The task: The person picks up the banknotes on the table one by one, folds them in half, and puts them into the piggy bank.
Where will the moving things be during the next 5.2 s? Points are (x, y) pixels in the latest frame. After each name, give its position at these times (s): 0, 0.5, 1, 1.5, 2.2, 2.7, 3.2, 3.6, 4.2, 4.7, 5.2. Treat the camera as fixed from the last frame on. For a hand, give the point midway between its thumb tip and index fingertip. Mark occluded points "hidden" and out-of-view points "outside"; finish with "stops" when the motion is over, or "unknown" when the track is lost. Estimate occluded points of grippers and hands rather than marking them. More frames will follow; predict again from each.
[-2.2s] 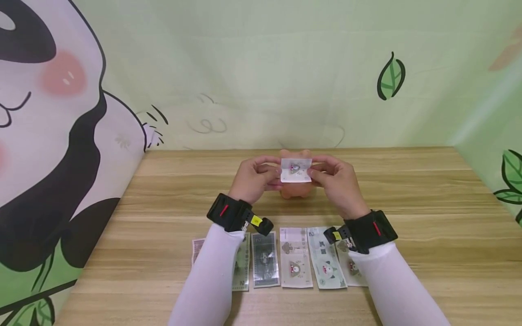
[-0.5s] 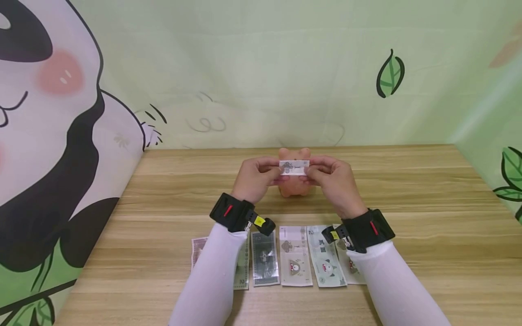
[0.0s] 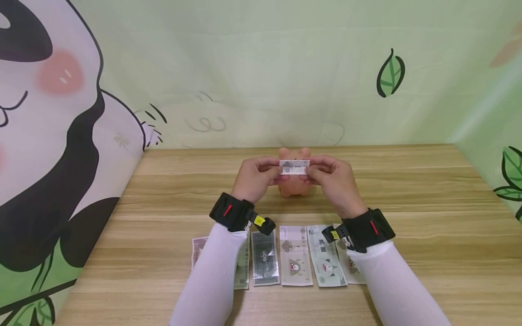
pale pink banknote: (294, 168) (294, 166) (294, 167) (294, 169) (297, 170) (296, 171) (296, 173) (295, 174) (298, 172) (321, 154) (318, 159)
left hand: (279, 166) (278, 163) (279, 164) (280, 166) (288, 169) (290, 172) (291, 174) (289, 173) (291, 171) (291, 163) (302, 176)
right hand: (300, 165) (301, 163) (301, 163) (299, 164) (297, 167) (294, 167) (294, 170) (295, 170) (300, 169) (318, 154) (316, 155)

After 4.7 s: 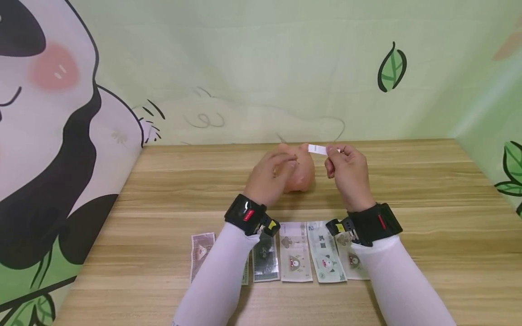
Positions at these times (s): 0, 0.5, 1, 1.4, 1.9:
pale pink banknote: (321, 150) (318, 155) (307, 158) (301, 157) (297, 145)
left hand: (291, 160) (302, 173) (303, 172) (301, 172) (300, 177)
right hand: (318, 150) (316, 151) (304, 153) (298, 150) (289, 149)

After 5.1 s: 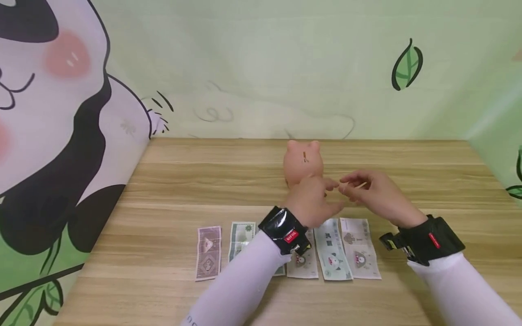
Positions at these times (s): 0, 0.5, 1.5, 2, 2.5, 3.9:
pale pink banknote: (359, 248) (359, 248) (364, 232) (347, 198) (309, 171) (301, 158)
left hand: (331, 192) (339, 216) (339, 213) (322, 182) (294, 173) (281, 154)
right hand: (331, 184) (350, 218) (358, 198) (345, 164) (314, 146) (307, 158)

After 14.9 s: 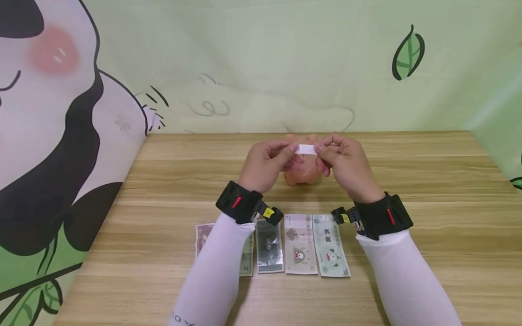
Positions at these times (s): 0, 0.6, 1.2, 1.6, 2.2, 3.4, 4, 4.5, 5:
pale pink banknote: (306, 149) (321, 141) (313, 147) (308, 147) (303, 145) (303, 152) hidden hidden hidden
left hand: (293, 149) (305, 164) stops
right hand: (310, 149) (318, 142) (309, 149) (304, 148) (301, 140) (295, 149) (295, 149) (295, 151) (300, 153)

